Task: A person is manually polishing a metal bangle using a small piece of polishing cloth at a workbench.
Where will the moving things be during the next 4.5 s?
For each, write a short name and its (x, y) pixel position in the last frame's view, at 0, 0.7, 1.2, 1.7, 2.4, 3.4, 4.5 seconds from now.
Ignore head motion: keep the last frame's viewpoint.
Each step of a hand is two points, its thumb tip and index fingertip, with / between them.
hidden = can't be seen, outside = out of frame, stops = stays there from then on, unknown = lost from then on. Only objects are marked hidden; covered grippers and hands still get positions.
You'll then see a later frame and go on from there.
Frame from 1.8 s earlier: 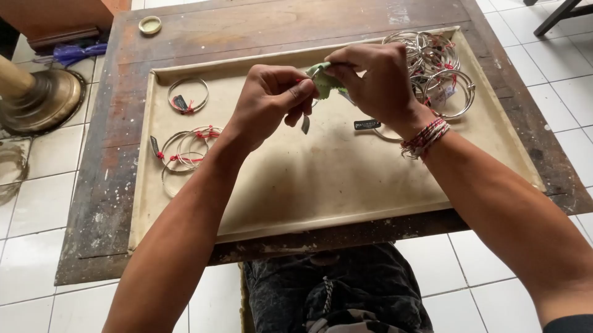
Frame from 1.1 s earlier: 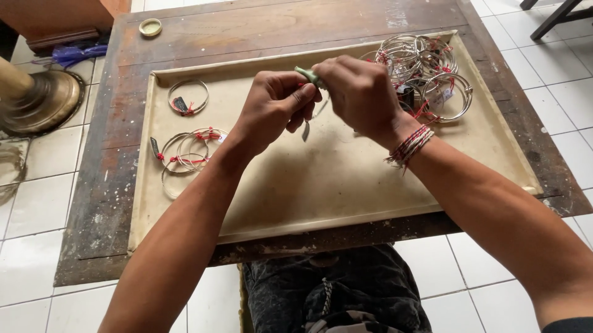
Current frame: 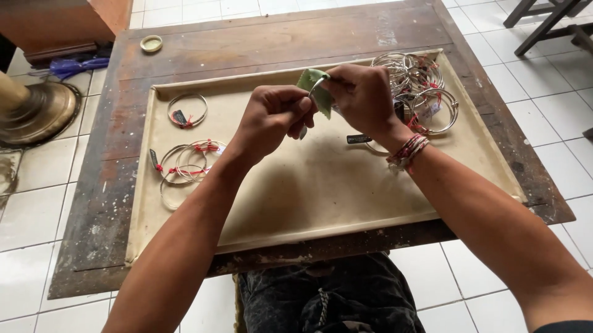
silver bangle with tag: (315, 94) (313, 104) (312, 94) (303, 92) (302, 95) (309, 109) (318, 99)
green polishing cloth: (317, 88) (321, 98) (321, 91) (318, 95) (319, 101) (322, 105) (320, 91)
left hand: (310, 104)/(318, 109) (303, 104)/(312, 110) (303, 94)/(313, 104) (282, 86)/(293, 89) (287, 85)/(297, 88) (305, 103)/(311, 103) (321, 113)/(324, 109)
right hand: (328, 81)/(323, 79) (322, 89)/(321, 86) (326, 81)/(321, 81) (325, 90)/(320, 84) (330, 93)/(322, 93) (323, 96)/(322, 95) (331, 79)/(322, 82)

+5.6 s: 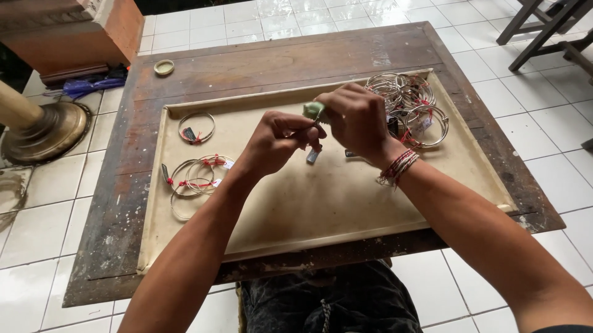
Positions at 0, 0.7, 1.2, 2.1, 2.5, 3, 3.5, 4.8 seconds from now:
silver bangle with tag: (316, 125) (316, 121) (314, 116) (322, 128) (320, 145) (320, 134) (324, 127) (320, 121)
green polishing cloth: (315, 112) (318, 112) (321, 110) (331, 137) (329, 153) (330, 137) (337, 129) (336, 129)
left hand: (318, 131)/(324, 139) (315, 130)/(323, 136) (311, 125)/(318, 129) (310, 139)/(319, 140) (315, 152)/(326, 152) (309, 142)/(318, 144) (314, 138)/(320, 143) (316, 123)/(316, 114)
right hand: (319, 104)/(316, 103) (324, 103)/(319, 102) (319, 101)/(316, 100) (331, 132)/(324, 132) (323, 152)/(316, 152) (331, 133)/(324, 134) (333, 120)/(335, 128) (334, 120)/(334, 130)

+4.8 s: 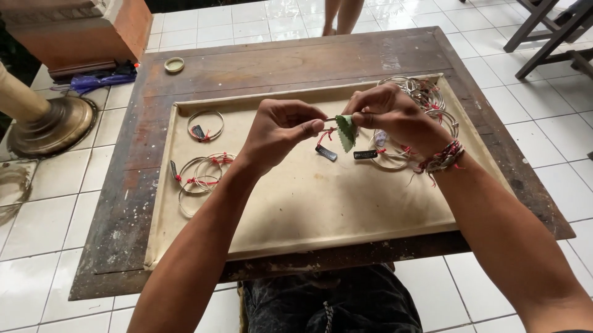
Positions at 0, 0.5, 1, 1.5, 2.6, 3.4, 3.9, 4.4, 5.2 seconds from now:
green polishing cloth: (346, 131) (338, 139) (345, 132) (335, 142) (332, 139) (331, 138) (340, 123) stops
left hand: (326, 124)/(326, 116) (327, 133)/(331, 132) (322, 130)/(323, 129) (322, 135)/(327, 134) (320, 135)/(325, 135) (318, 130)/(324, 129) (305, 116)/(313, 117) (307, 119)/(311, 120) (312, 120)/(317, 122)
right hand: (344, 121)/(343, 132) (331, 131)/(333, 140) (345, 121)/(342, 130) (326, 137)/(323, 145) (326, 134)/(326, 137) (325, 133)/(324, 133) (344, 110)/(341, 122) (347, 113)/(340, 124) (339, 118)/(336, 125)

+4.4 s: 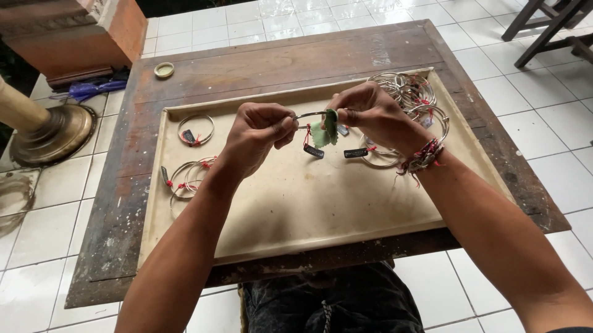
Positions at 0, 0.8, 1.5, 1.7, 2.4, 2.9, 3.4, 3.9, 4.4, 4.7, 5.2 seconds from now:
silver bangle with tag: (311, 118) (313, 120) (313, 129) (308, 124) (311, 128) (318, 115) (310, 125) (318, 116) (313, 116) (313, 132) (314, 116)
green polishing cloth: (325, 129) (325, 127) (306, 117) (313, 111) (306, 118) (316, 102) (307, 110) (317, 105) (318, 110) (310, 114) (314, 107)
left hand: (296, 120)/(299, 122) (301, 121)/(306, 123) (310, 121)/(310, 131) (309, 117)/(308, 125) (312, 124)/(311, 133) (315, 129)/(315, 134) (312, 121)/(311, 134) (317, 127)/(323, 137) (315, 120)/(323, 127) (310, 121)/(315, 134) (317, 121)/(321, 132)
right hand: (334, 114)/(328, 125) (327, 119)/(323, 126) (308, 114)/(307, 115) (317, 101)/(308, 101) (313, 109)/(300, 107) (319, 105)/(307, 107) (317, 109)/(305, 105) (326, 97)/(313, 93) (317, 107)/(310, 114) (318, 107)/(305, 105) (327, 104)/(319, 109)

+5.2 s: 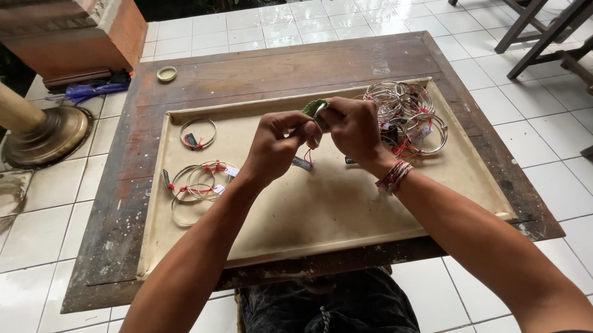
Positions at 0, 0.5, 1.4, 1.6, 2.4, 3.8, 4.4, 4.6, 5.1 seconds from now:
green polishing cloth: (315, 112) (311, 112) (312, 119) (310, 109) (319, 120) (319, 116) (322, 122) (319, 119) (324, 116)
left hand: (319, 126)/(323, 137) (317, 128)/(323, 134) (315, 131)/(326, 132) (312, 124)/(320, 136) (290, 114)/(299, 121) (320, 129)/(327, 134) (310, 120)/(318, 121) (308, 122)/(317, 124) (312, 121)/(318, 128)
right hand: (328, 109)/(320, 114) (324, 114)/(313, 113) (317, 117)/(313, 132) (319, 115)/(313, 109) (324, 112)/(321, 119) (332, 105)/(332, 119) (325, 114)/(331, 127) (325, 111)/(329, 119) (327, 105)/(325, 108)

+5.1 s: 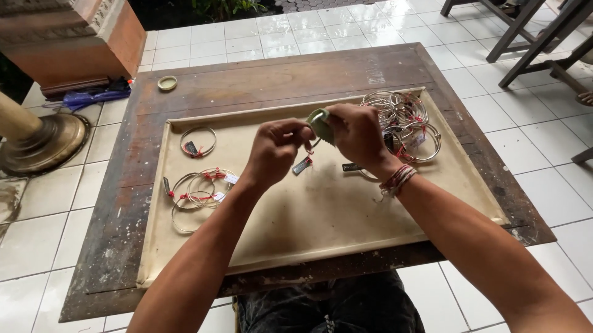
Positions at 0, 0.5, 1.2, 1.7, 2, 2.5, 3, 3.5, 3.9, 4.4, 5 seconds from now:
silver bangle with tag: (315, 130) (311, 141) (314, 147) (314, 125) (326, 125) (325, 132) (331, 128) (325, 134) (325, 135) (318, 139) (318, 132)
green polishing cloth: (322, 125) (326, 146) (324, 152) (321, 124) (314, 116) (318, 122) (313, 117) (322, 123) (315, 121) (306, 125) (318, 131)
left hand: (310, 130)/(316, 136) (300, 130)/(308, 134) (308, 138)/(314, 144) (311, 132)/(319, 135) (323, 145)/(330, 150) (327, 148)/(328, 153) (329, 147)/(333, 154) (327, 142)/(332, 138) (324, 147)/(329, 155) (319, 137)/(323, 147) (311, 132)/(321, 132)
right hand: (325, 114)/(322, 117) (330, 135)/(332, 144) (318, 144)/(313, 155) (324, 119)/(319, 119) (333, 112)/(324, 118) (331, 111)/(319, 111) (326, 123)/(316, 128) (330, 112)/(322, 110) (327, 116)/(315, 111) (314, 131)/(307, 122) (318, 120)/(311, 124)

